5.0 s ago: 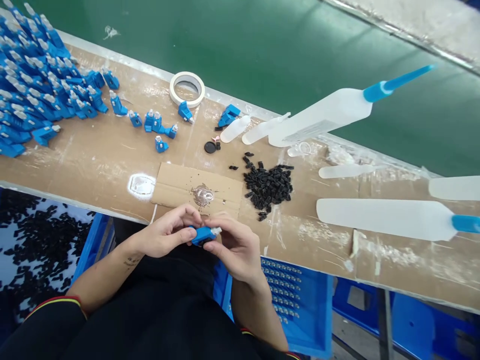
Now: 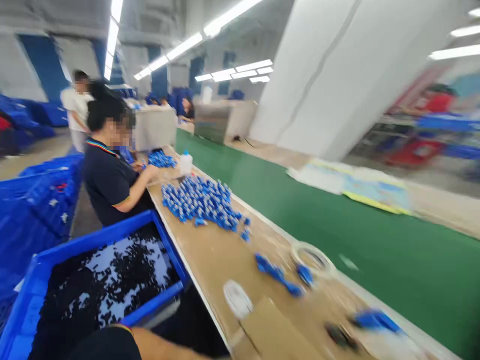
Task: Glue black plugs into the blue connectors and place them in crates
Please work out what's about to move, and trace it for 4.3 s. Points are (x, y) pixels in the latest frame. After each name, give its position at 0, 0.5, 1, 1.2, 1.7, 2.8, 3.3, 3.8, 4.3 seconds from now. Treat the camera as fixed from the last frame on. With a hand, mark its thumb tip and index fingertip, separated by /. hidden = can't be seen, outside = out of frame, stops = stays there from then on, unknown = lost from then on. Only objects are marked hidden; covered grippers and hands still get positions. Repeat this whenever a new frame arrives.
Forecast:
blue connector with white tip: hidden outside (267, 337) (265, 333) (271, 327) outside outside outside outside
left hand: (261, 301)/(251, 289) outside (266, 342)/(273, 331) (263, 340)/(269, 326) (272, 334)/(280, 326) outside outside outside outside

